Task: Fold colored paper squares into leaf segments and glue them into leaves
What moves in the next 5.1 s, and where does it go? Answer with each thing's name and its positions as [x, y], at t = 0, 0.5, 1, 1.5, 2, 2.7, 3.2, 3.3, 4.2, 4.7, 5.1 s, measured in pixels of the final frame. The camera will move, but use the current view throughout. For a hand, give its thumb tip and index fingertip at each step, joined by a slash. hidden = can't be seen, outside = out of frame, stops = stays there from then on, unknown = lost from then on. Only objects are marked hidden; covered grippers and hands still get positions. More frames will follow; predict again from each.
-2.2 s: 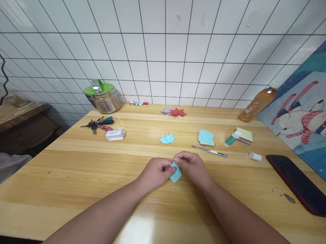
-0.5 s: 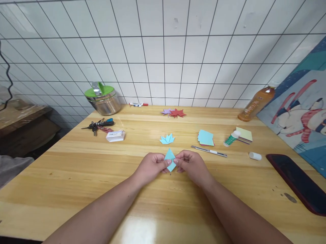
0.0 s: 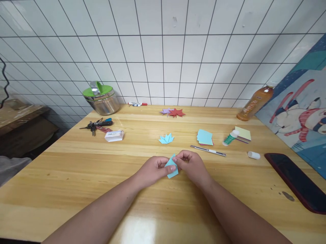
light blue folded paper segment: [172, 166] [169, 170] [176, 162] [171, 170] [171, 176] [170, 155] [171, 152] [171, 153] [170, 153] [165, 151] [174, 151]
left hand: [176, 168]/[174, 173] [177, 169]/[175, 175] [176, 171]/[178, 167] [173, 163]/[173, 170] [176, 172]/[173, 177] [167, 156]/[170, 160] [172, 161]/[175, 161] [173, 162]/[175, 161] [169, 159]/[169, 162] [168, 157]/[168, 160] [165, 151]/[168, 156]
right hand: [173, 158]/[175, 163] [171, 161]/[175, 165] [180, 153]/[185, 157] [175, 158]/[178, 162] [174, 162]/[176, 164] [175, 163]/[171, 163] [175, 158]/[176, 158] [175, 158]/[177, 159] [174, 156]/[176, 150] [172, 161]/[172, 151] [175, 155]/[179, 160]

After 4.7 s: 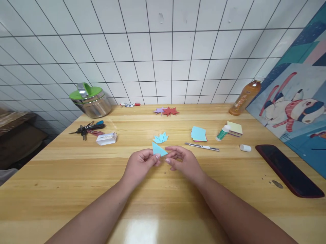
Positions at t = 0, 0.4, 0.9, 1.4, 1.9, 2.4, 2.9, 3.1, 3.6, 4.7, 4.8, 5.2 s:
light blue folded paper segment: [158, 150] [167, 150] [165, 152] [165, 154] [161, 159] [164, 154] [165, 166] [166, 167] [166, 161] [164, 158] stops
left hand: [162, 156]/[162, 159] [158, 151]/[162, 155] [165, 159]/[164, 164] [164, 161]/[162, 167] [164, 157]/[161, 164] [165, 161]/[166, 167] [169, 167]/[169, 174] [168, 168]/[167, 175] [162, 158]/[162, 163] [162, 156]/[164, 163] stops
right hand: [165, 160]/[165, 150] [169, 154]/[173, 158] [168, 155]/[172, 160] [167, 160]/[170, 162] [164, 163]/[168, 166] [167, 158]/[168, 158] [165, 160]/[168, 161] [168, 157]/[172, 161] [168, 158]/[169, 159] [167, 163]/[165, 149] [168, 162]/[164, 152] [169, 159]/[163, 152]

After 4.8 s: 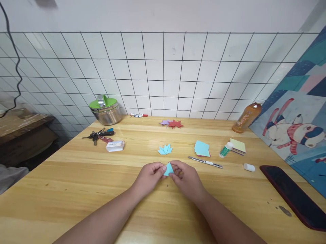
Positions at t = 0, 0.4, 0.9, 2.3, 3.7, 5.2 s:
light blue folded paper segment: [169, 169] [170, 169] [170, 168] [167, 175] [171, 176] [168, 170]
right hand: [172, 175]/[169, 164] [173, 172]/[168, 163] [174, 172]/[169, 158] [172, 172]/[170, 174] [177, 164]/[170, 166] [171, 173]/[172, 173]

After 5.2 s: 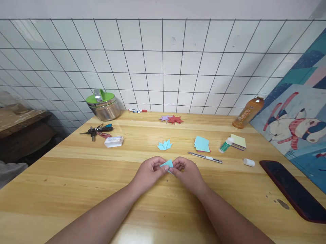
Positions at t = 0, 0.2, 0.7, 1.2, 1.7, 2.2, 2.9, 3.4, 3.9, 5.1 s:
light blue folded paper segment: [168, 165] [169, 170] [171, 173] [171, 173] [170, 173] [170, 173] [170, 171] [171, 173] stops
left hand: [170, 167]/[168, 167] [170, 166]/[168, 168] [170, 167]/[170, 170] [167, 167]/[170, 168] [167, 170]/[169, 169] [167, 167]/[169, 168] [169, 166]/[169, 170] [167, 168]/[169, 172] stops

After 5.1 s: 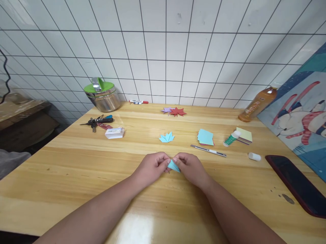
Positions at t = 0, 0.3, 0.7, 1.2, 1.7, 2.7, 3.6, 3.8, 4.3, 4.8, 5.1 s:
light blue folded paper segment: [173, 166] [174, 168] [173, 166] [172, 164] [171, 160] [173, 154] [173, 151] stops
left hand: [170, 161]/[171, 166] [171, 163]/[171, 170] [170, 162]/[170, 169] [169, 161]/[169, 167] [168, 158]/[168, 163] [168, 157]/[170, 157] [171, 157]/[171, 163] stops
right hand: [174, 159]/[175, 166] [174, 159]/[174, 166] [173, 158]/[173, 162] [174, 157]/[174, 161] [176, 155]/[176, 159] [175, 161]/[171, 161] [173, 157]/[174, 159] [173, 157]/[173, 158] [174, 156]/[176, 150] [171, 156]/[172, 159] [172, 155]/[173, 159]

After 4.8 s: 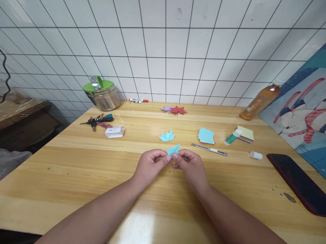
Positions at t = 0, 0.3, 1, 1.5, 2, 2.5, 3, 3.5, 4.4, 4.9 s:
light blue folded paper segment: [173, 150] [173, 150] [171, 149] [173, 151] [180, 152] [175, 157] [175, 153] [174, 161] [170, 153] [172, 153]
right hand: [172, 155]/[173, 158] [173, 154]/[174, 158] [172, 155]/[173, 157] [171, 157]/[172, 159] [177, 152]/[178, 157] [176, 154]/[175, 155] [179, 150]/[178, 157] [177, 156]/[177, 163] [173, 165]/[168, 162] [173, 161]/[174, 150]

